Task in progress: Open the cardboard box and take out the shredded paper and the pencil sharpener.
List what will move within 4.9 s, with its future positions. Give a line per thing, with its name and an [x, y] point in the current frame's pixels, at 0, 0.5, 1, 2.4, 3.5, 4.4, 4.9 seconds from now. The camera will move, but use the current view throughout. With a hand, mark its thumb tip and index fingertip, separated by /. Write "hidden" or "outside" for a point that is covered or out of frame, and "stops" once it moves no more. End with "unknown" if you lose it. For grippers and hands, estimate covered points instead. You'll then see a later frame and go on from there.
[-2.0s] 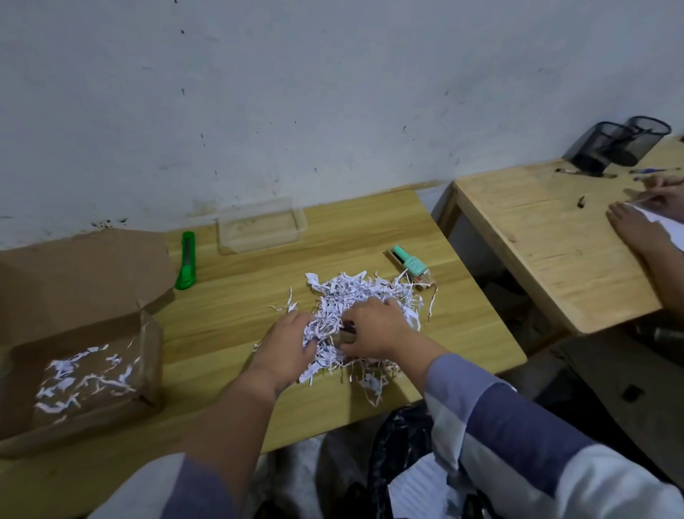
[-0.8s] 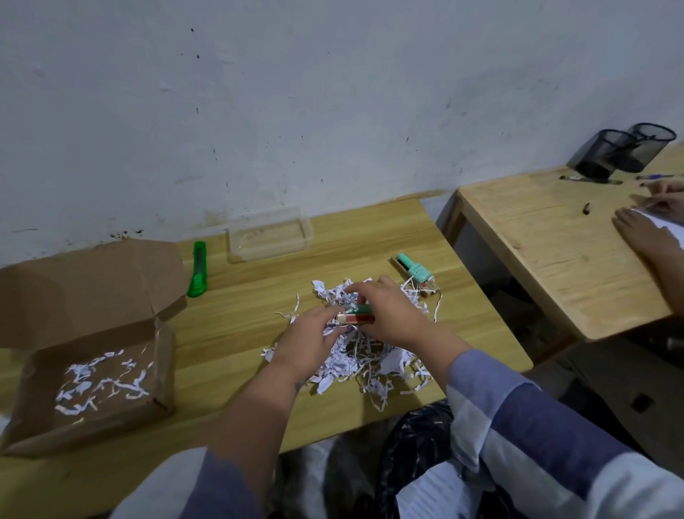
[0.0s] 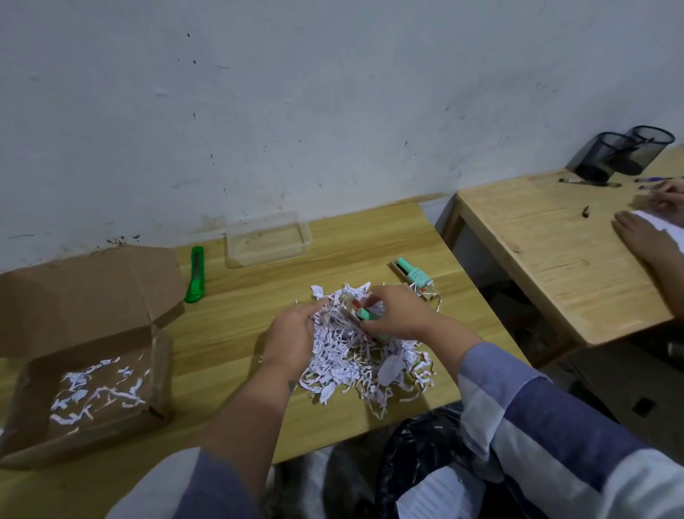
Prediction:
pile of white shredded paper: [353, 348] [353, 348] [364, 334] [330, 324] [334, 328] [326, 334] [344, 343]
mint green pencil sharpener: [363, 312] [355, 293] [398, 268] [429, 256] [432, 258] hidden hidden
mint green pencil sharpener: [415, 276] [415, 276] [415, 276] [415, 276] [415, 276] [398, 253] [385, 273]
left hand: [306, 316]/[325, 293] [371, 327]/[346, 285] [364, 316]/[362, 322] [411, 321]/[399, 295] [420, 316]/[425, 294] [396, 319]/[396, 318] [377, 293]/[383, 291]
right hand: [357, 320]/[361, 307] [351, 284]/[365, 278] [392, 258]/[400, 255] [418, 276]/[420, 263] [428, 276]/[422, 268] [390, 256]/[399, 247] [408, 253]/[414, 247]

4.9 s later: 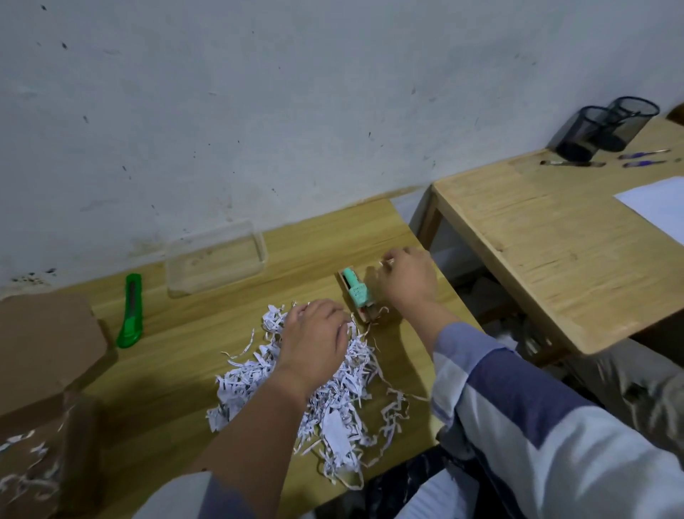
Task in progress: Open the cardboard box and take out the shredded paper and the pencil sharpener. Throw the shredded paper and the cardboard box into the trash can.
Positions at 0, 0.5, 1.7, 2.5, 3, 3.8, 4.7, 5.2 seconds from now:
pile of white shredded paper: [310, 385] [322, 376] [315, 380] [289, 385] [282, 376] [386, 335] outside [451, 517]
mint green pencil sharpener: hidden [401, 278] [412, 288] stops
left hand: [346, 320]/[353, 314] [368, 292]/[367, 265] [306, 329]/[296, 304] [266, 433]/[260, 364] [275, 439]/[253, 343] [311, 373]/[374, 321] outside/[469, 498] outside/[463, 505]
right hand: [380, 266]/[387, 256] [397, 295]/[409, 272] [379, 302]/[371, 291] [295, 409]/[326, 351] [275, 404]/[284, 341] [411, 384]/[400, 340] outside outside

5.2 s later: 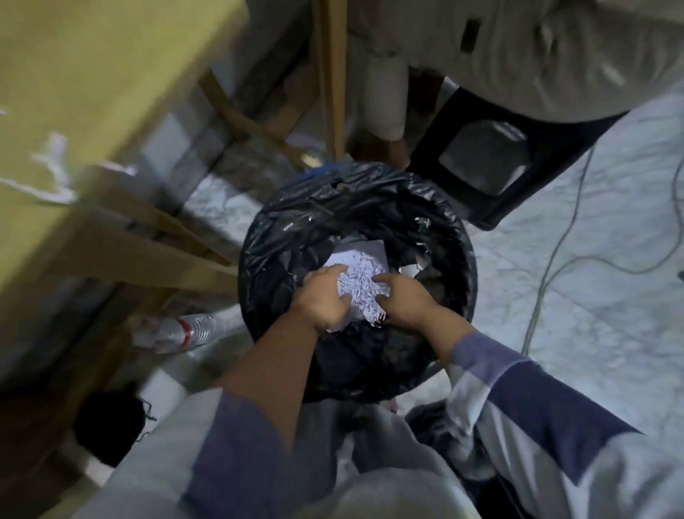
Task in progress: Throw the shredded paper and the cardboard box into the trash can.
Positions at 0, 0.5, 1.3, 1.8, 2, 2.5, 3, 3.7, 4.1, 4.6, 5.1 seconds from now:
pile of white shredded paper: [360, 282] [332, 309] stops
left hand: [349, 294]/[342, 262] [184, 244]/[200, 201] outside outside outside outside outside outside outside outside outside
right hand: [377, 296]/[373, 277] [256, 201]/[247, 165] outside outside outside outside outside outside outside outside outside

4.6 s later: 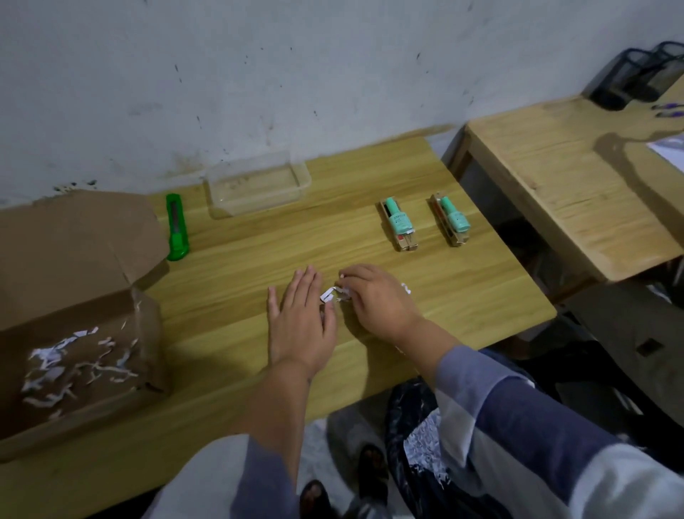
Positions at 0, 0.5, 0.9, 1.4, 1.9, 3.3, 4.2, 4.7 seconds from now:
small bunch of paper scraps: [337, 292] [379, 292] [380, 302] [361, 302] [473, 350] hidden hidden hidden
left hand: [329, 300]/[320, 271] [308, 314]/[291, 284] [349, 318]/[336, 280] [347, 317]/[335, 281] [348, 319]/[335, 282] [348, 319]/[335, 283] [337, 320]/[332, 279] [357, 320]/[351, 279]
right hand: [351, 294]/[340, 288] [340, 312]/[338, 313] [365, 327]/[383, 277] [364, 307]/[371, 310] [482, 349]/[492, 361] [505, 359]/[499, 353] [350, 306]/[345, 300] [460, 354]/[451, 354]

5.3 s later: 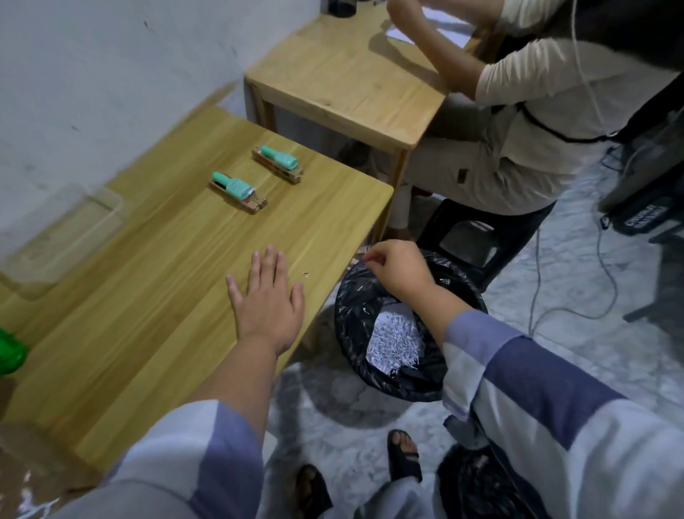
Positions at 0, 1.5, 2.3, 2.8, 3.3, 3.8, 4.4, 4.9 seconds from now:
open brown cardboard box: [37, 476] [37, 476] outside [73, 315] [338, 222] [433, 253] [397, 337] [395, 335]
left hand: [296, 279]/[277, 249] [197, 337]/[201, 316] outside outside [301, 288]/[271, 233] [423, 276]/[412, 235] [396, 335]/[388, 323] [413, 292]/[410, 288]
right hand: [368, 263]/[365, 262] [262, 281]/[249, 279] [27, 470]/outside [106, 360]/[67, 300] [413, 255]/[394, 204] [509, 260]/[493, 232] [438, 330]/[437, 324] [453, 291]/[445, 288]

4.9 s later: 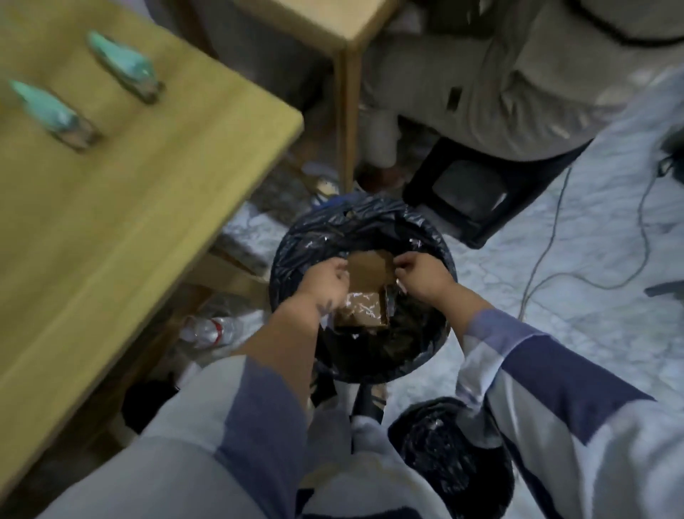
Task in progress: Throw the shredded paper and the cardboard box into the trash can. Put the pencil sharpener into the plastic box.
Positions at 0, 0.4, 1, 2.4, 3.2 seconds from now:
mint green pencil sharpener: [125, 65] [125, 65] [125, 65] outside outside
mint green pencil sharpener: [52, 114] [52, 114] [52, 114] outside outside
left hand: [342, 269]/[345, 260] [191, 178]/[212, 168] outside outside outside
right hand: [398, 270]/[393, 262] [278, 159]/[272, 148] [38, 117]/[71, 88] outside outside

